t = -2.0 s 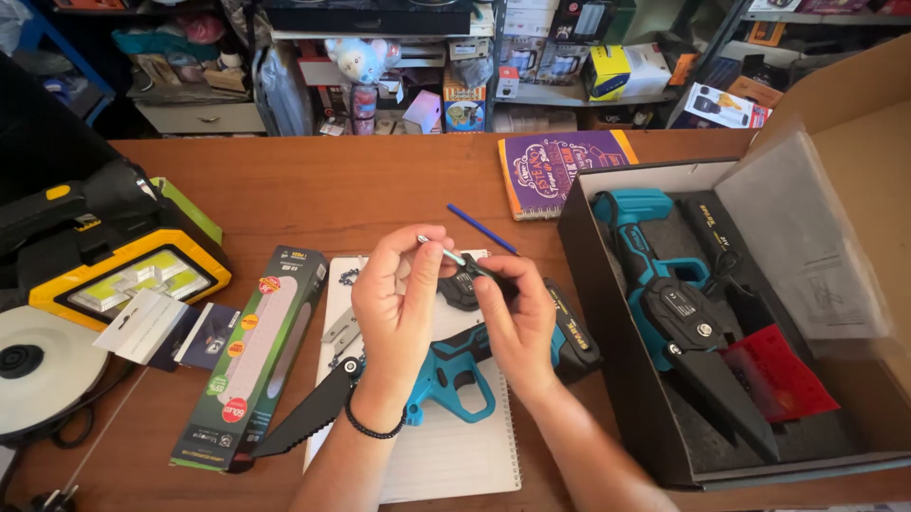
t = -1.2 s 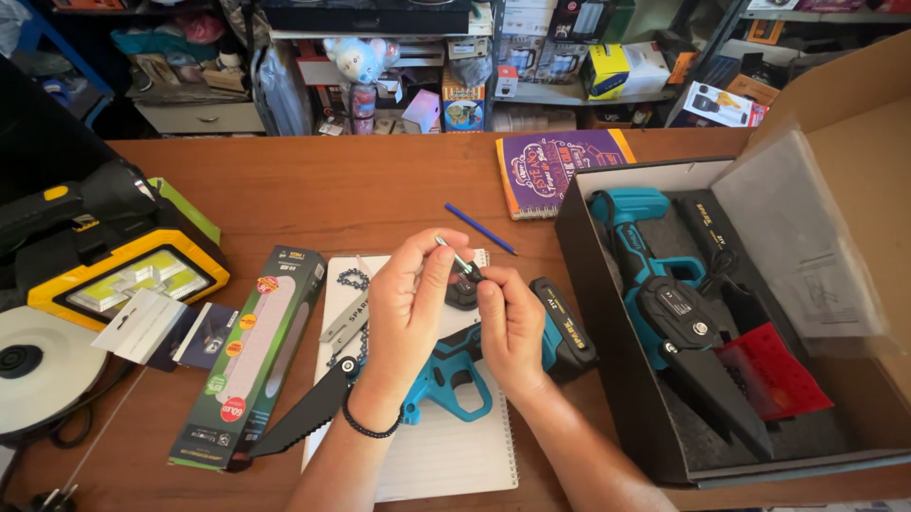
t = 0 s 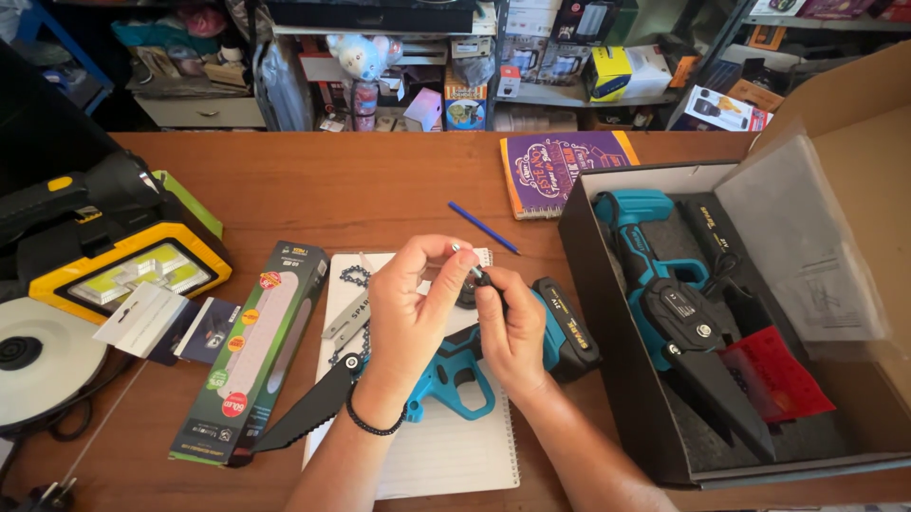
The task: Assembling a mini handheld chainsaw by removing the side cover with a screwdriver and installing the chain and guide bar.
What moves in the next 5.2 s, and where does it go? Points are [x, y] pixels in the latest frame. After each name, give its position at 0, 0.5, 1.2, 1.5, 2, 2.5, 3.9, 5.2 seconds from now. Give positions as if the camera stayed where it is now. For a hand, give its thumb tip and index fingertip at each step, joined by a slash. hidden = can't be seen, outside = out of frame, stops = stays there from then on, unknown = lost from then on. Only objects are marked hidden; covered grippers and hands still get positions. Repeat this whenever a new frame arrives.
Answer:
black-handled screwdriver: [480, 276] [482, 279] [467, 287] [461, 298] [467, 301] [483, 294] [805, 187] [813, 183]
teal mini chainsaw without side cover: [451, 356] [451, 356] [451, 356] [451, 356] [441, 358] [441, 358] [567, 247] [577, 251]
left hand: [467, 254]/[467, 251] [476, 255]/[476, 249] [349, 452]/[349, 445] [391, 458]/[349, 418] [439, 427]/[364, 359] [423, 411]/[399, 370] [605, 283]/[578, 207] [673, 248]/[660, 214]
right hand: [488, 285]/[473, 278] [492, 287]/[468, 281] [458, 305]/[463, 288] [453, 306]/[452, 295] [470, 305]/[463, 295] [471, 301]/[473, 286] [822, 174]/[811, 149] [813, 195]/outside

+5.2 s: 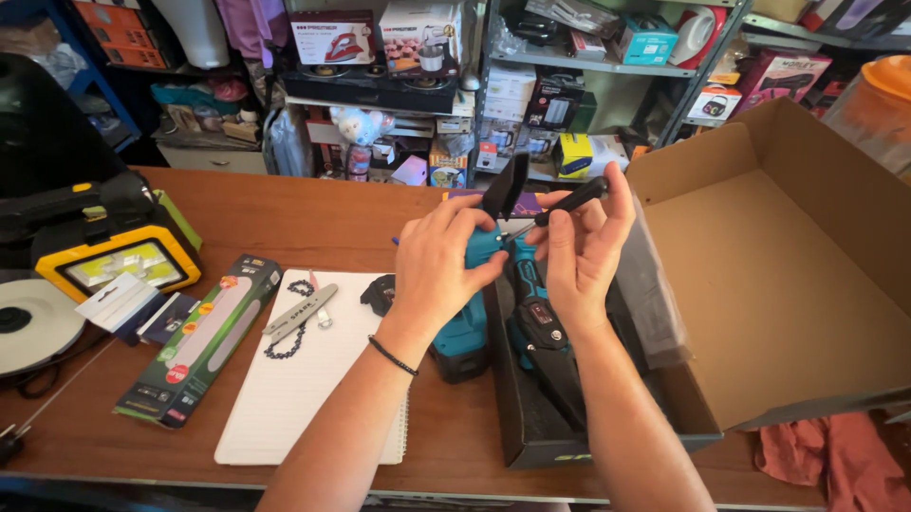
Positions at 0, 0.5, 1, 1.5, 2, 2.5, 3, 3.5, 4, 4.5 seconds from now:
black-handled screwdriver: [561, 206] [551, 210] [544, 211] [545, 215] [543, 210] [543, 218] stops
right hand: [562, 214]/[616, 169] [551, 216]/[604, 172] [543, 221]/[594, 176] [544, 220]/[594, 182] [545, 218]/[594, 181] [545, 228]/[583, 186] [539, 222]/[551, 202] [552, 222]/[576, 187] [554, 217]/[556, 202] [546, 226]/[559, 206]

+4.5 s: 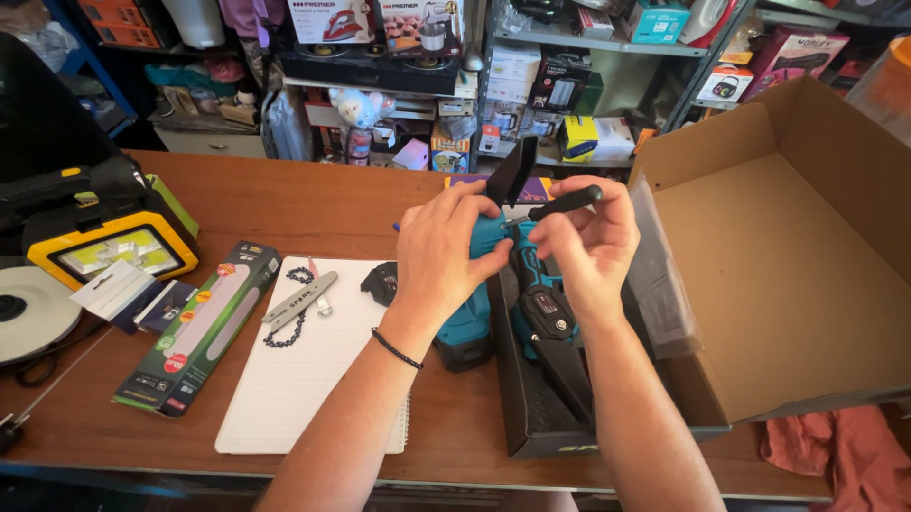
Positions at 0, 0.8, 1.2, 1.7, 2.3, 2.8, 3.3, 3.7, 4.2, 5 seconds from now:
black-handled screwdriver: [552, 208] [558, 201] [572, 198] [565, 198] [562, 198] [550, 204] [544, 201] [533, 203] [540, 216] [543, 211]
teal mini chainsaw without side cover: [474, 265] [473, 266] [474, 266] [472, 266] [472, 267] [471, 269] [467, 274] [452, 269] stops
left hand: [510, 243]/[493, 216] [508, 242]/[491, 216] [507, 243]/[491, 216] [505, 240]/[496, 218] [502, 230]/[502, 219] [499, 230]/[501, 221] [489, 222]/[486, 226] [478, 232]/[472, 228] stops
right hand: [554, 212]/[569, 191] [574, 201]/[586, 175] [597, 194]/[614, 167] [592, 192]/[606, 167] [591, 193]/[598, 170] [575, 198]/[576, 185] [570, 192]/[571, 181] [559, 194]/[561, 178] [566, 194]/[563, 179] [572, 186]/[579, 181]

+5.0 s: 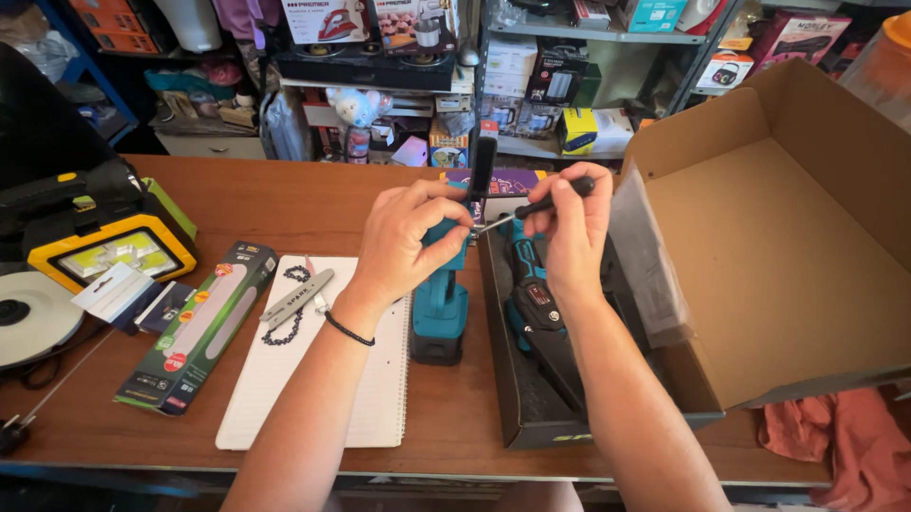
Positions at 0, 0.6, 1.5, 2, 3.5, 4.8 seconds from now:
left hand: [467, 231]/[463, 226] [457, 231]/[462, 228] [464, 226]/[460, 222] [468, 227]/[458, 220] [457, 230]/[458, 221] [468, 256]/[461, 220]
right hand: [563, 181]/[571, 176] [554, 189]/[562, 180] [550, 191]/[561, 184] [560, 186]/[570, 180] [566, 185]/[576, 179] [563, 202]/[582, 177]

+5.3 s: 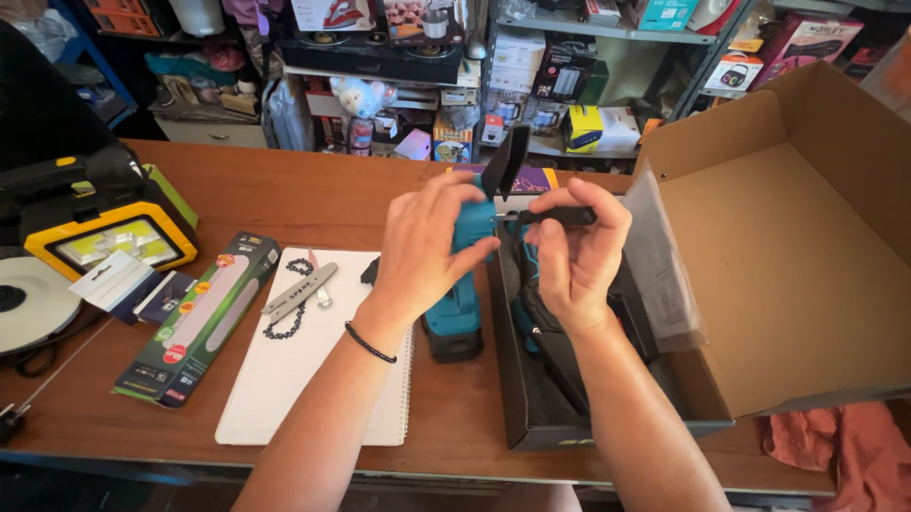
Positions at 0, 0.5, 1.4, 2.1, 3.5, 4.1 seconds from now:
right hand: [550, 221]/[579, 186] [558, 218]/[581, 183] [560, 215]/[589, 159] [525, 215]/[549, 198] [539, 203]/[570, 202] [533, 219]/[532, 203]

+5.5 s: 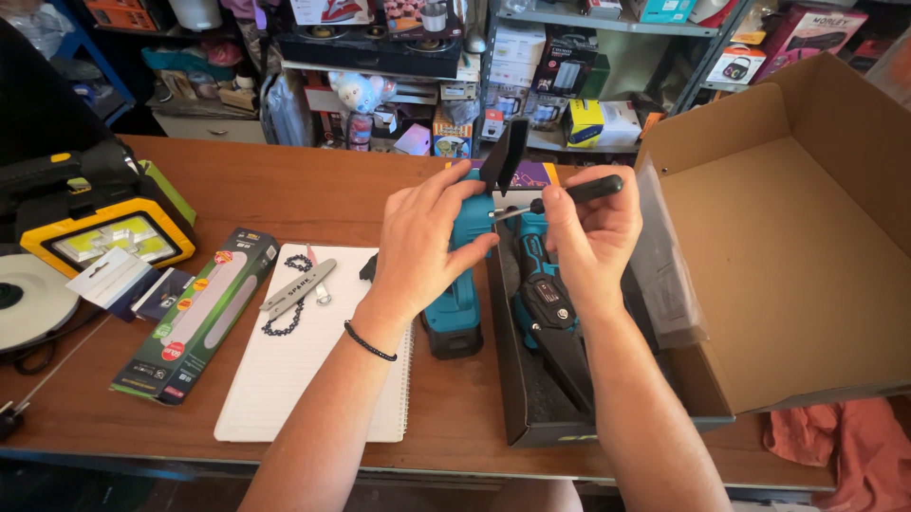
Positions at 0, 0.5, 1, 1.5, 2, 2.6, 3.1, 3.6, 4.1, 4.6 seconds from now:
black-handled screwdriver: [558, 199] [551, 199] [555, 199] [549, 201] [542, 188] [542, 201] [539, 195] [534, 190] [540, 206] [549, 217]
right hand: [552, 187]/[573, 182] [535, 193]/[562, 185] [538, 192]/[561, 181] [528, 199]/[547, 184] [537, 202]/[534, 177] [518, 205]/[545, 196] [516, 210]/[533, 185] [515, 210]/[530, 174] [503, 213]/[524, 194] [505, 212]/[545, 213]

